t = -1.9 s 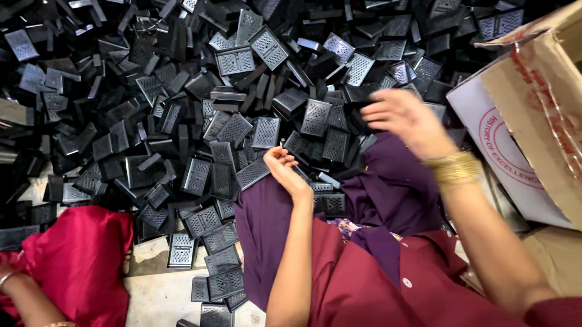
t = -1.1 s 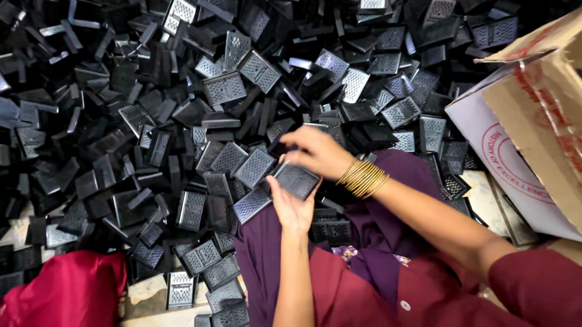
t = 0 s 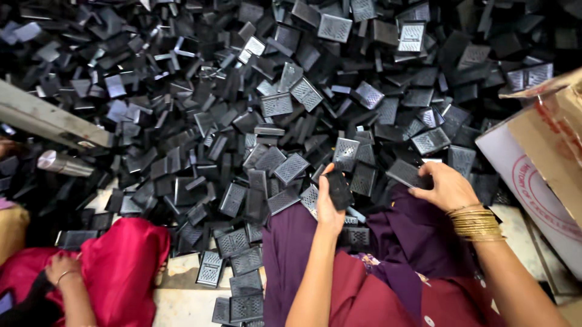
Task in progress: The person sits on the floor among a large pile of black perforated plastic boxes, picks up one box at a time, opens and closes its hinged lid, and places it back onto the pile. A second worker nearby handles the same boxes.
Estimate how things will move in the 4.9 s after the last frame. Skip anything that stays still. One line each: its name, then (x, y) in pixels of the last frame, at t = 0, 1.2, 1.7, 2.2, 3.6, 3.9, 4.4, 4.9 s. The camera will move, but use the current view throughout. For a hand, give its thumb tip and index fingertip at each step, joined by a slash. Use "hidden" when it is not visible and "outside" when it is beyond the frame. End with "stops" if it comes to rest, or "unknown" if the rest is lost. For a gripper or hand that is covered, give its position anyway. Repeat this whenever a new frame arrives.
black perforated plastic box half: (338, 189) (357, 197) (353, 204) (341, 220) hidden hidden hidden hidden
black perforated plastic box half: (407, 174) (363, 192) (358, 202) (342, 217) hidden hidden hidden hidden
left hand: (320, 176)/(332, 164) (347, 187)/(357, 176) (319, 188)/(339, 182) (298, 197)/(318, 213) (335, 183)/(313, 167) (321, 185)/(309, 170) (331, 175)/(324, 159) (339, 130)/(339, 128)
right hand: (409, 191)/(422, 171) (360, 214)/(362, 180) (363, 219)/(366, 189) (352, 235)/(353, 219) (350, 161)/(351, 155) (355, 134)/(364, 129) (417, 179)/(413, 165) (414, 209)/(419, 182)

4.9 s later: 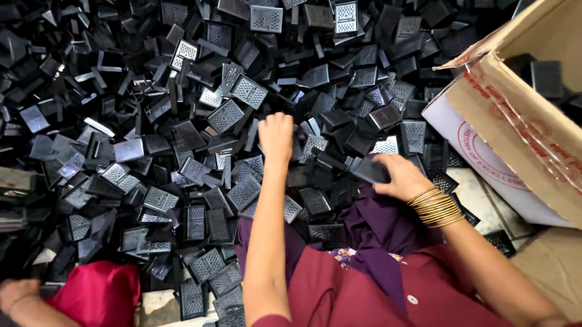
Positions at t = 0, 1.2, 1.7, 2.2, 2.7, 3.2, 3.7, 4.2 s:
black perforated plastic box half: (371, 170) (335, 168) (326, 172) (326, 175) (322, 190) (324, 190) (325, 189) (325, 194)
black perforated plastic box half: (293, 141) (307, 188) (324, 180) (320, 182) (317, 191) (319, 191) stops
left hand: (289, 123)/(289, 121) (291, 187)/(308, 168) (315, 179)/(318, 160) (310, 177)/(318, 159) (307, 187)/(312, 167) (310, 187)/(311, 166) (309, 189)/(312, 167) (309, 188)/(308, 172)
right hand: (375, 187)/(375, 160) (335, 184)/(340, 166) (324, 191)/(326, 151) (322, 195)/(324, 155) (320, 208)/(320, 169) (323, 209)/(323, 172) (322, 206)/(323, 172) (325, 216)/(321, 173)

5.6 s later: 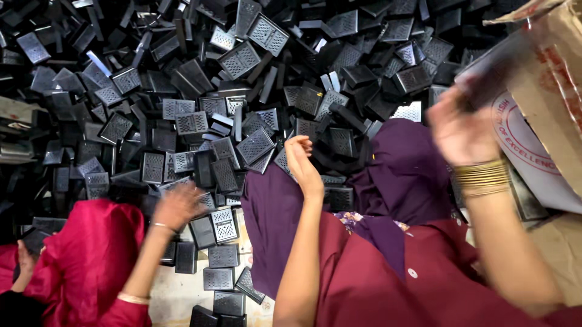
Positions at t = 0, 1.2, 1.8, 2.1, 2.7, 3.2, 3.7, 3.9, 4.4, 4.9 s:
black perforated plastic box half: hidden (380, 139) (394, 125) (394, 122) (372, 120) (346, 145) (341, 153) (341, 157) (341, 161) (337, 161)
black perforated plastic box half: hidden hidden hidden (264, 65) (320, 155) (338, 151) (335, 155) (335, 159) stops
left hand: (296, 144)/(307, 140) (308, 65)/(312, 48) (384, 102)/(376, 96) (269, 66)/(263, 54) (300, 138)/(325, 126) (305, 145)/(327, 120) (297, 143)/(313, 123) (298, 141)/(310, 121) (308, 139)/(314, 120) (300, 141)/(316, 151)
right hand: (467, 121)/(447, 99) (371, 136)/(371, 135) (385, 123)/(390, 115) (394, 123)/(397, 117) (370, 133)/(374, 120) (337, 159)/(349, 138) (337, 175)/(344, 151) (336, 176)/(337, 138) (335, 179)/(332, 142) (342, 174)/(340, 155)

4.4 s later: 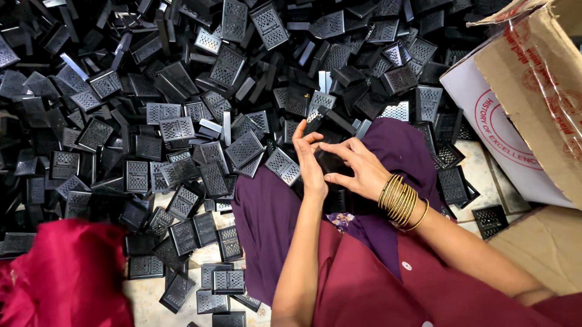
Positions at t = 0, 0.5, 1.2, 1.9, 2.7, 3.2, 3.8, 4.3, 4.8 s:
black perforated plastic box half: (333, 163) (329, 163) (534, 72) hidden hidden hidden hidden hidden hidden
black perforated plastic box half: (328, 166) (328, 165) (532, 75) hidden hidden hidden hidden hidden hidden
black perforated plastic box half: hidden hidden hidden (291, 58) (300, 141) (298, 139) (313, 145) (308, 146) (303, 166)
black perforated plastic box half: hidden hidden hidden hidden (329, 142) (311, 129) (318, 143) (311, 145) (303, 163)
left hand: (298, 141)/(304, 122) (291, 144)/(307, 153) (252, 156)/(273, 138) (262, 147)/(278, 143) (284, 127)/(294, 113) (297, 129)/(296, 114) (292, 135)/(308, 117) (276, 140)/(294, 121) (257, 151)/(282, 163)
right hand: (328, 181)/(323, 145) (334, 176)/(331, 157) (512, 85)/(477, 63) (281, 16)/(280, 15) (306, 118)/(318, 110) (312, 151)/(324, 131) (315, 162)/(312, 120) (320, 159)/(318, 121) (319, 178)/(318, 163)

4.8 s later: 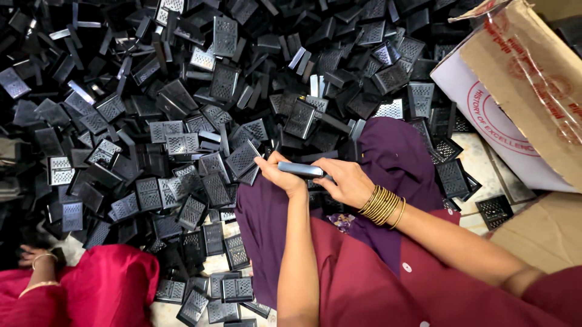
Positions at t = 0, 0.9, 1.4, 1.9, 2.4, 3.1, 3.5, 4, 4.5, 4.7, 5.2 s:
black perforated plastic box half: hidden hidden hidden (293, 70) (303, 171) (296, 148) (296, 141) (303, 143) (303, 145) (303, 168) (327, 148)
black perforated plastic box half: hidden hidden hidden hidden hidden (310, 134) (312, 133) (309, 141) (305, 142) (303, 165) (328, 146)
left hand: (256, 159)/(282, 170) (274, 149)/(281, 147) (276, 150)/(283, 150) (276, 146)/(283, 147) (276, 141)/(296, 135) (278, 140)/(286, 120) (282, 139)/(288, 120) (287, 139)/(296, 120) (269, 146)/(278, 127) (264, 153)/(285, 161) (270, 158)/(291, 145)
right hand: (317, 182)/(315, 167) (333, 22)/outside (315, 38)/(323, 0) (291, 87)/(286, 56) (315, 184)/(285, 157) (315, 157)/(321, 138) (308, 155)/(316, 120) (307, 161)/(302, 120) (312, 161)/(309, 127) (314, 178)/(308, 159) (349, 161)/(351, 147)

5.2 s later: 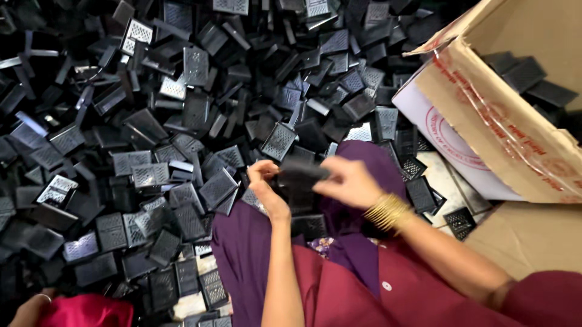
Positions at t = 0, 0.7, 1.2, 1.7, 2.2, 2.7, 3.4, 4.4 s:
black perforated plastic box half: hidden hidden (283, 86) (339, 173) (356, 172) (320, 186) (294, 185) (300, 178)
black perforated plastic box half: hidden hidden hidden (326, 182) (342, 174) (315, 181) (308, 154) (309, 174)
left hand: (246, 186)/(267, 171) (244, 177)/(247, 172) (247, 176)/(251, 172) (282, 170)/(280, 165) (283, 172)/(269, 163) (304, 168)/(302, 148) (263, 168)/(285, 150) (287, 165)/(295, 149)
right hand: (324, 185)/(325, 171) (278, 91)/(297, 77) (278, 96)/(285, 76) (335, 168)/(336, 156) (350, 162)/(345, 148) (316, 162)/(311, 152) (320, 160)/(323, 149) (306, 177)/(312, 161)

